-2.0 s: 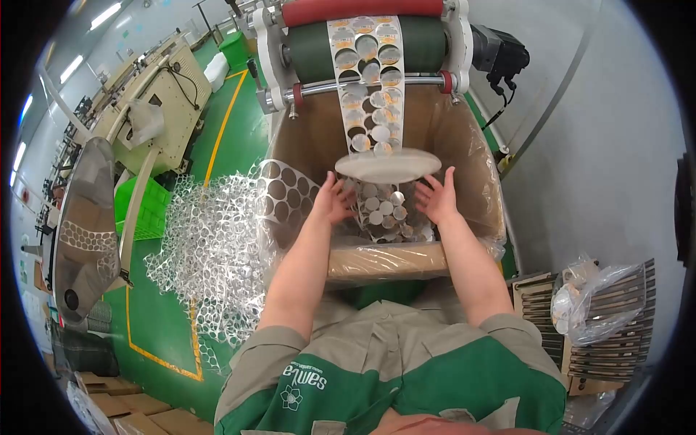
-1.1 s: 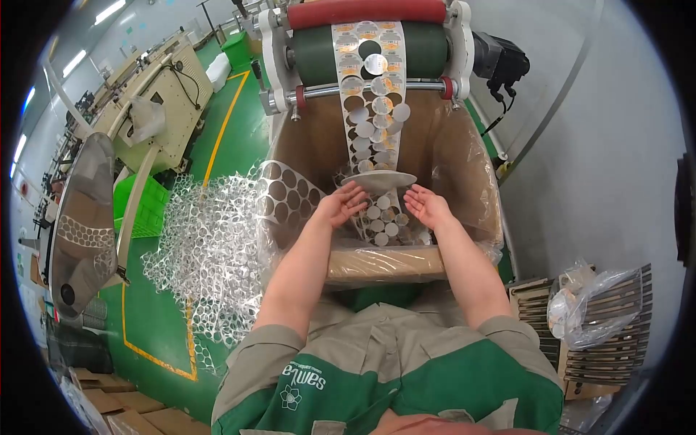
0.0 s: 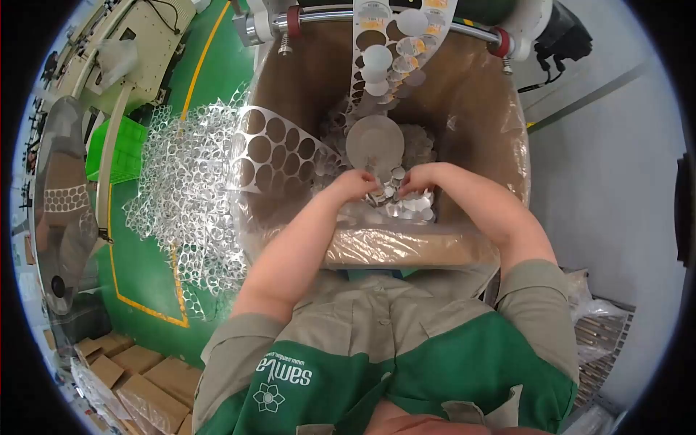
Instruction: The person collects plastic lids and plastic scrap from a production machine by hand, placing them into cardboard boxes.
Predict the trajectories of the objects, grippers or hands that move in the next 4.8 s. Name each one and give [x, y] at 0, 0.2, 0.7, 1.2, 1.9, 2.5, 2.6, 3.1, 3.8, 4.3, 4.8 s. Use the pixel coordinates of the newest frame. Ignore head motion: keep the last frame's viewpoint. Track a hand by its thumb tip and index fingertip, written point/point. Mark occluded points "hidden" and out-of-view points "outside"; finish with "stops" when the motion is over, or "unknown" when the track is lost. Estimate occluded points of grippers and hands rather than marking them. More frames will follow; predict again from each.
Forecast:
white plate: [375, 144] [375, 144] [375, 142] [399, 151] [427, 209] [428, 177] [400, 134] [399, 178] [355, 118] [393, 174] [338, 89]
perforated silver scrap strip: [281, 152] [281, 152] [281, 152] [281, 152] [281, 152] [300, 196] [303, 201] [154, 192] [297, 173] [285, 145] [310, 167]
left hand: [379, 186]/[372, 182] [384, 194]/[376, 189] [380, 196]/[376, 191] [371, 199]/[366, 198] [388, 274]/[367, 258] [303, 225]/[296, 209] [306, 207]/[297, 199] [53, 181]/[55, 179] [292, 183]/[307, 168] [216, 137]/[208, 80] [259, 154]/[282, 150]
right hand: [402, 196]/[405, 190] [396, 168]/[397, 160] [338, 167]/[347, 155] [400, 161]/[406, 157] [420, 220]/[416, 216] [423, 164]/[423, 148] [408, 116]/[407, 102] [406, 186]/[409, 180] [422, 99]/[387, 99] [403, 186]/[407, 178] [427, 79]/[397, 78]

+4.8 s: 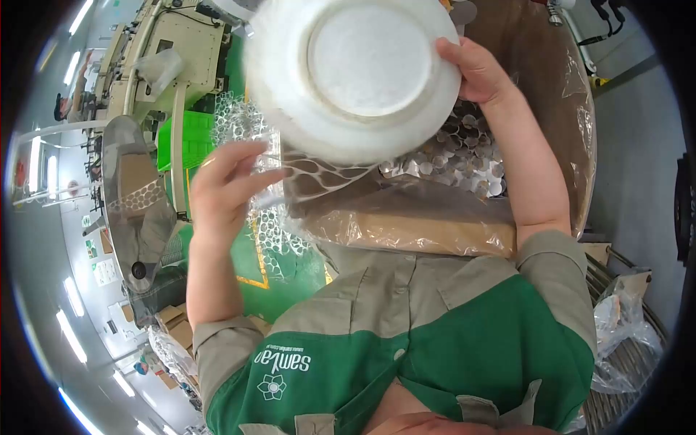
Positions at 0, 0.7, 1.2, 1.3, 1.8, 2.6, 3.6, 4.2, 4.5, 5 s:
white plate: [353, 71] [440, 137] [465, 131] [487, 133] [367, 79] [448, 146] [376, 175] [381, 207] hidden hidden
perforated silver scrap strip: [304, 179] [337, 162] [231, 210] [225, 225] [351, 197] [313, 140] [292, 171] [297, 192] [326, 179] [328, 181]
left hand: [258, 174]/[276, 168] [344, 186]/[325, 141] [88, 278]/[83, 264] [71, 270]/[63, 254] [318, 221]/[317, 207] [274, 109]/[257, 95] [295, 243]/[298, 242] [275, 227]/[275, 224] [287, 212]/[286, 212] [291, 209]/[286, 211]
right hand: [439, 47]/[409, 50] [441, 141]/[443, 127] [467, 141]/[475, 135] [484, 145]/[492, 142] [419, 75]/[404, 69] [457, 152]/[462, 142] [393, 191]/[401, 187] [378, 207]/[384, 201] [401, 207]/[409, 205] [402, 210]/[411, 209]

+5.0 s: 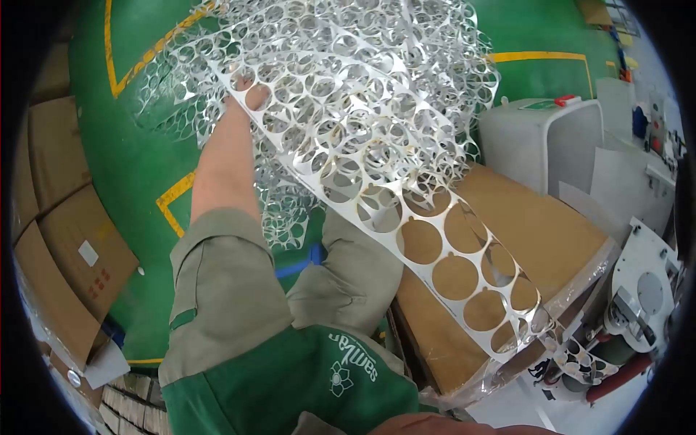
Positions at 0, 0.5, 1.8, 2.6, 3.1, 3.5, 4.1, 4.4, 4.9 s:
white plate: hidden hidden [455, 361] [543, 430] [469, 312] [503, 347] [467, 313] [486, 331] [464, 321]
perforated silver scrap strip: [381, 201] [379, 201] [474, 354] [492, 389] outside [481, 386] [526, 384] [487, 387] outside
left hand: [265, 90]/[256, 78] [264, 85]/[255, 71] [180, 200]/[176, 191] [496, 384]/[494, 376] unknown
right hand: [436, 384]/[433, 379] [435, 379]/[432, 374] [445, 387]/[444, 376] outside/[543, 424] [461, 322]/[463, 317] [505, 352]/[508, 341] [456, 323]/[461, 318] [483, 337]/[489, 328] [469, 325]/[471, 316]

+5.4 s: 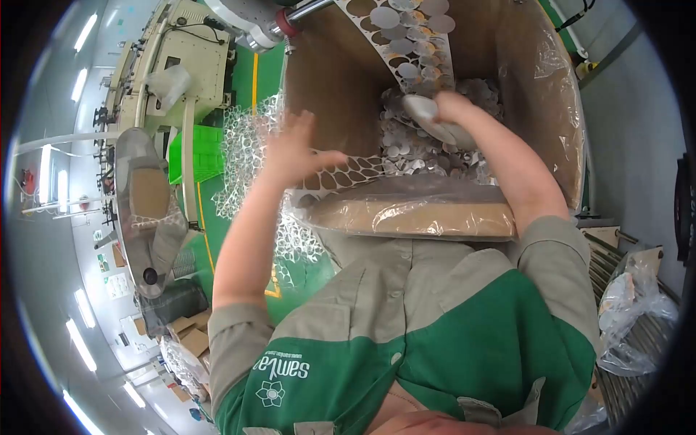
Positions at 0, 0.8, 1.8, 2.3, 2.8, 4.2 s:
white plate: [433, 120] [460, 127] [434, 117] [462, 123] [389, 83] [425, 122]
perforated silver scrap strip: [339, 174] [318, 177] [328, 155] [186, 247] [316, 136] [306, 154]
left hand: [326, 164]/[301, 124] [177, 209]/[160, 177] [263, 156]/[268, 156] [60, 257]/[65, 249] [330, 174]/[323, 150] [307, 179]/[279, 136]
right hand: [436, 123]/[439, 110] [472, 134]/[475, 129] [439, 117]/[441, 105] [466, 137]/[473, 130] [411, 89]/[409, 77] [432, 127]/[435, 114]

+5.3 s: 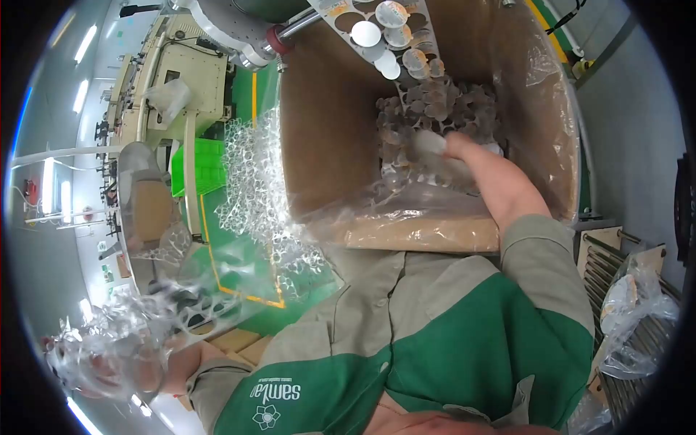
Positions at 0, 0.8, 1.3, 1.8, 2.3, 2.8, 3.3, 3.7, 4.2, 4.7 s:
white plate: [432, 147] [402, 142] [371, 106] [426, 134] [382, 142] [346, 99] [441, 151] [367, 85] [454, 119] [442, 132]
perforated silver scrap strip: [147, 326] [200, 271] [159, 257] [220, 168] [223, 205] [208, 251] [246, 167] [250, 161] [218, 207] [124, 266]
left hand: [62, 353]/[62, 355] [118, 274]/[103, 247] [60, 302]/[55, 296] [226, 160]/[216, 147] [203, 179]/[204, 170] [145, 273]/[135, 252] [237, 173]/[223, 168] [256, 186]/[245, 186] [174, 212]/[174, 201] [54, 294]/[51, 289]
right hand: [442, 147]/[446, 140] [431, 136]/[427, 130] [410, 96]/[387, 102] [438, 142]/[444, 132] [432, 133]/[424, 127] [416, 81]/[389, 83] [446, 155]/[452, 143] [386, 74]/[387, 73] [460, 131]/[466, 120] [450, 140]/[453, 137]

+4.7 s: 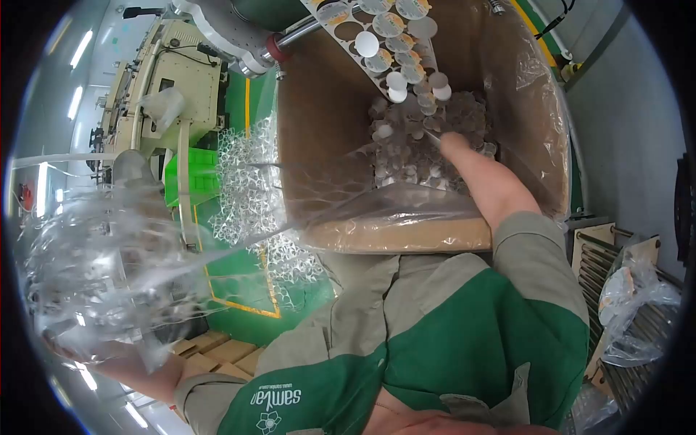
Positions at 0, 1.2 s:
white plate: [434, 138] [301, 72]
perforated silver scrap strip: [120, 272] [267, 200]
left hand: [49, 297]/[46, 292] [276, 147]/[275, 139]
right hand: [442, 145]/[445, 143] [417, 57]/[375, 58]

